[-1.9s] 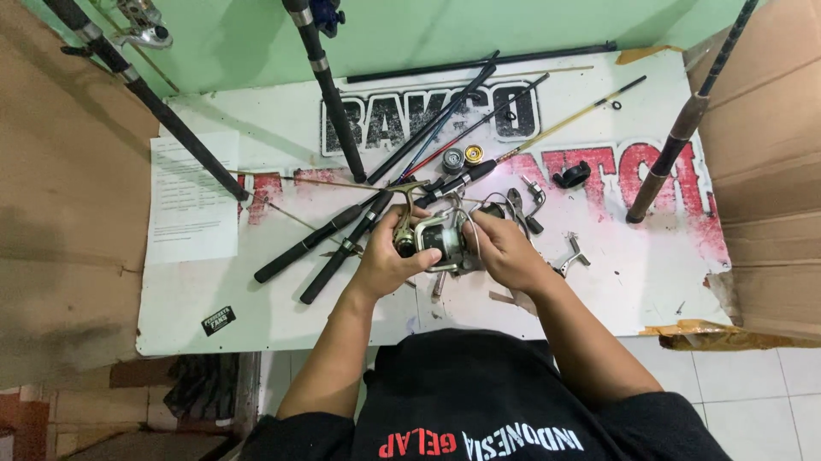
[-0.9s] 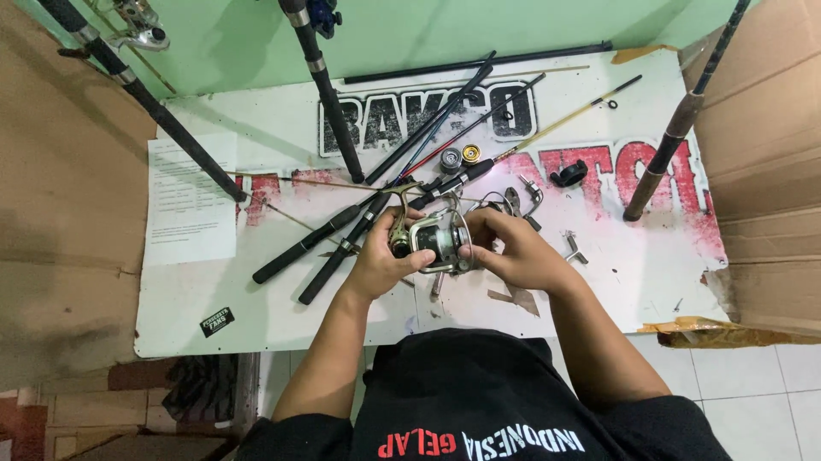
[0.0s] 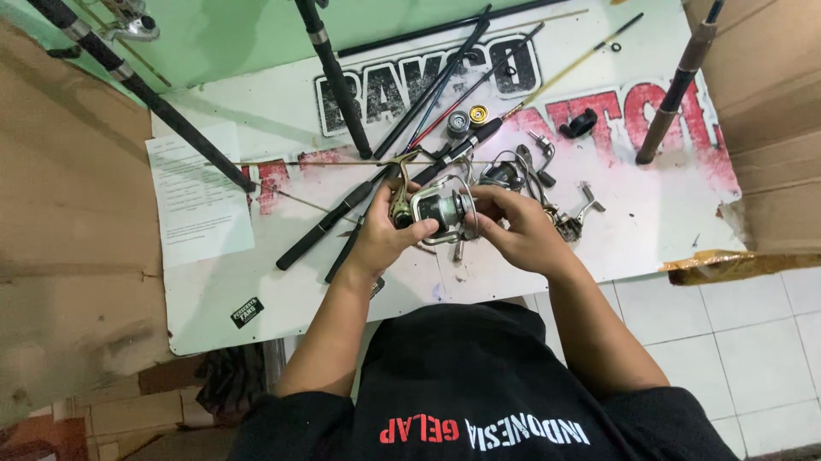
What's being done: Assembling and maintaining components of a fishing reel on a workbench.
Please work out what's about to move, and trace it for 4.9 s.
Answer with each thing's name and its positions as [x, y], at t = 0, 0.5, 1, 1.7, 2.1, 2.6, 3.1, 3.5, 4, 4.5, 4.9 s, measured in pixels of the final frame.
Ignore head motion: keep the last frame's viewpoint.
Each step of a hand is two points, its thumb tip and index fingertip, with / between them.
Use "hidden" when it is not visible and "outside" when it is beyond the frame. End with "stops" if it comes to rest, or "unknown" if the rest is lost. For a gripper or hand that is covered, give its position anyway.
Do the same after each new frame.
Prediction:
silver and gold spinning fishing reel: [431, 209] [424, 212] [448, 203] [447, 198] [452, 195] [452, 200] [450, 194] stops
left hand: [433, 226]/[415, 190] [427, 223]/[413, 184] [449, 216]/[434, 178] [449, 212]/[433, 175] [458, 210]/[438, 172] [465, 213]/[441, 176] [461, 207]/[437, 171] [458, 204]/[436, 172] [449, 203]/[429, 173] [457, 208]/[436, 174] [449, 199]/[432, 171]
right hand: [471, 220]/[464, 194] [462, 224]/[459, 195] [485, 216]/[480, 189] [485, 203]/[481, 178] [489, 203]/[482, 176] [488, 196]/[489, 194] [490, 189]/[490, 196] [491, 189]/[491, 196] [483, 201]/[483, 180] [490, 192]/[493, 203] [490, 199]/[485, 186]

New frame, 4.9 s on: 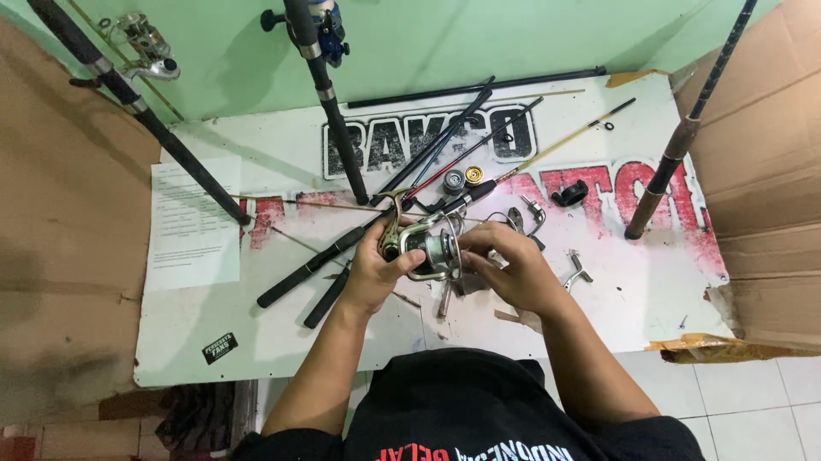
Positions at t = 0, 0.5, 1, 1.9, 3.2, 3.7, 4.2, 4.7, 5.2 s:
right hand: [462, 255]/[457, 244] [464, 242]/[464, 253] [462, 258]/[456, 243] [467, 246]/[468, 267] [461, 257]/[455, 237] [467, 244]/[472, 262] [461, 251]/[456, 242] [461, 250]/[459, 240] [463, 252]/[461, 248]

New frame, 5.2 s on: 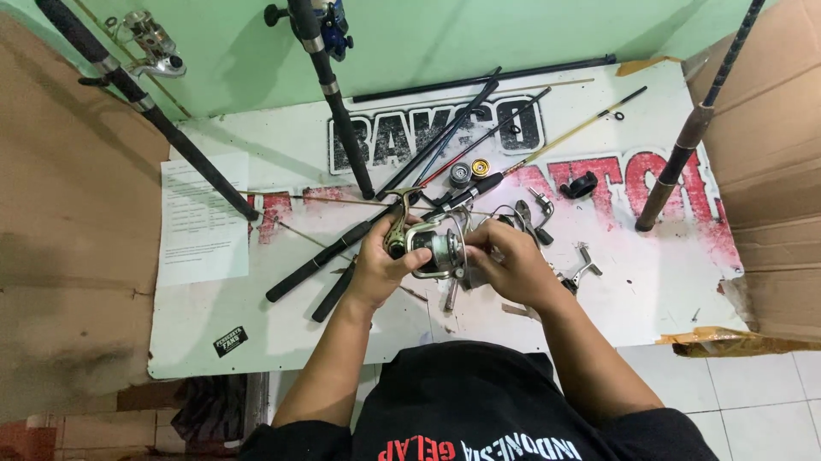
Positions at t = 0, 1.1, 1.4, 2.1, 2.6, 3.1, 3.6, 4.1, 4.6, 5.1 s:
left hand: [430, 254]/[417, 223] [423, 250]/[412, 219] [424, 249]/[413, 220] [427, 250]/[415, 221] [441, 258]/[421, 220] [434, 255]/[419, 220] [448, 260]/[427, 218] [445, 261]/[420, 219] [431, 250]/[416, 215] [444, 260]/[424, 223]
right hand: [467, 249]/[465, 244] [462, 248]/[455, 232] [462, 249]/[456, 234] [458, 244]/[453, 232] [465, 238]/[469, 255] [463, 250]/[458, 232] [477, 236]/[473, 253] [470, 238]/[468, 248] [463, 243]/[456, 227] [469, 237]/[472, 255]

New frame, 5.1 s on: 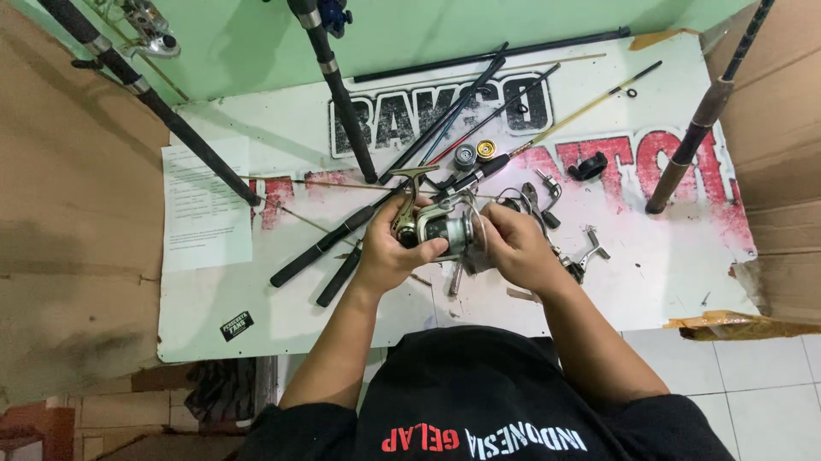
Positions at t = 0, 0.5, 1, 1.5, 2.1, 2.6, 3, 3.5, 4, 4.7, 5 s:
left hand: [451, 245]/[431, 206] [434, 236]/[423, 202] [436, 238]/[423, 206] [449, 246]/[424, 206] [448, 248]/[429, 210] [454, 257]/[430, 214] [439, 242]/[423, 206] [429, 232]/[424, 208] [441, 234]/[421, 202] stops
right hand: [478, 221]/[480, 240] [471, 236]/[466, 220] [473, 233]/[474, 224] [477, 225]/[483, 239] [475, 233]/[473, 242] [476, 228]/[478, 254] [473, 235]/[468, 219] [469, 236]/[465, 221] [474, 228]/[471, 221] [481, 217]/[473, 222] [485, 222]/[472, 197]

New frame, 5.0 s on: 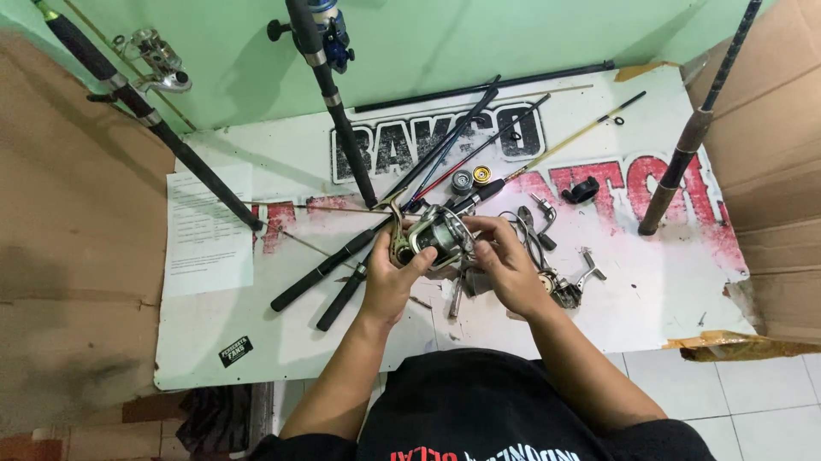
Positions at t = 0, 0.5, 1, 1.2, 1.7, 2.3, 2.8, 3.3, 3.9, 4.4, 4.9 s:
silver and gold spinning fishing reel: [432, 238] [438, 238] [438, 248] [436, 244] [439, 235] [446, 231] [447, 235] [446, 228] [446, 226] [437, 220] [441, 222]
left hand: [436, 250]/[414, 223] [441, 256]/[421, 223] [444, 264]/[430, 238] [435, 252]/[425, 232] [439, 252]/[427, 226] [438, 260]/[430, 240] [437, 264]/[437, 242] [441, 254]/[437, 238] [441, 250]/[436, 237] stops
right hand: [477, 241]/[464, 218] [458, 251]/[456, 215] [459, 253]/[460, 221] [455, 258]/[462, 216] [464, 254]/[471, 227] [466, 241]/[474, 197] [469, 242]/[475, 192] [473, 226]/[470, 208] [472, 226]/[467, 213] [484, 235]/[493, 263] [490, 229]/[488, 217]

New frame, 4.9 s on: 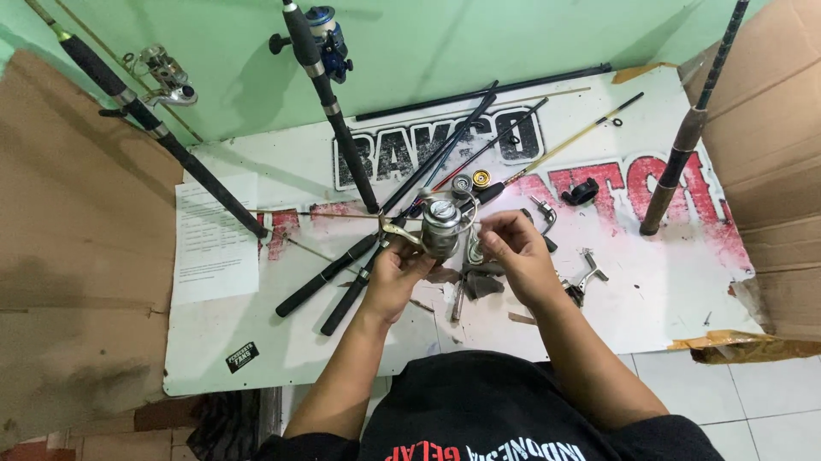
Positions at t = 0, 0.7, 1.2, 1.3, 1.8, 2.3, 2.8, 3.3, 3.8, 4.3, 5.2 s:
left hand: [433, 255]/[429, 241] [435, 268]/[431, 254] [433, 270]/[426, 252] [437, 269]/[426, 244] [441, 268]/[432, 240] [443, 263]/[434, 243] [441, 261]/[434, 239] [441, 261]/[425, 232] [439, 258]/[427, 234] [435, 256]/[426, 228] [439, 257]/[426, 220]
right hand: [485, 233]/[484, 222] [466, 255]/[478, 205] [468, 251]/[474, 224] [467, 251]/[471, 228] [475, 246]/[475, 227] [475, 238]/[472, 227] [460, 254]/[472, 215] [459, 247]/[463, 227] [463, 236]/[467, 217] [463, 245]/[478, 213] [459, 248]/[477, 211]

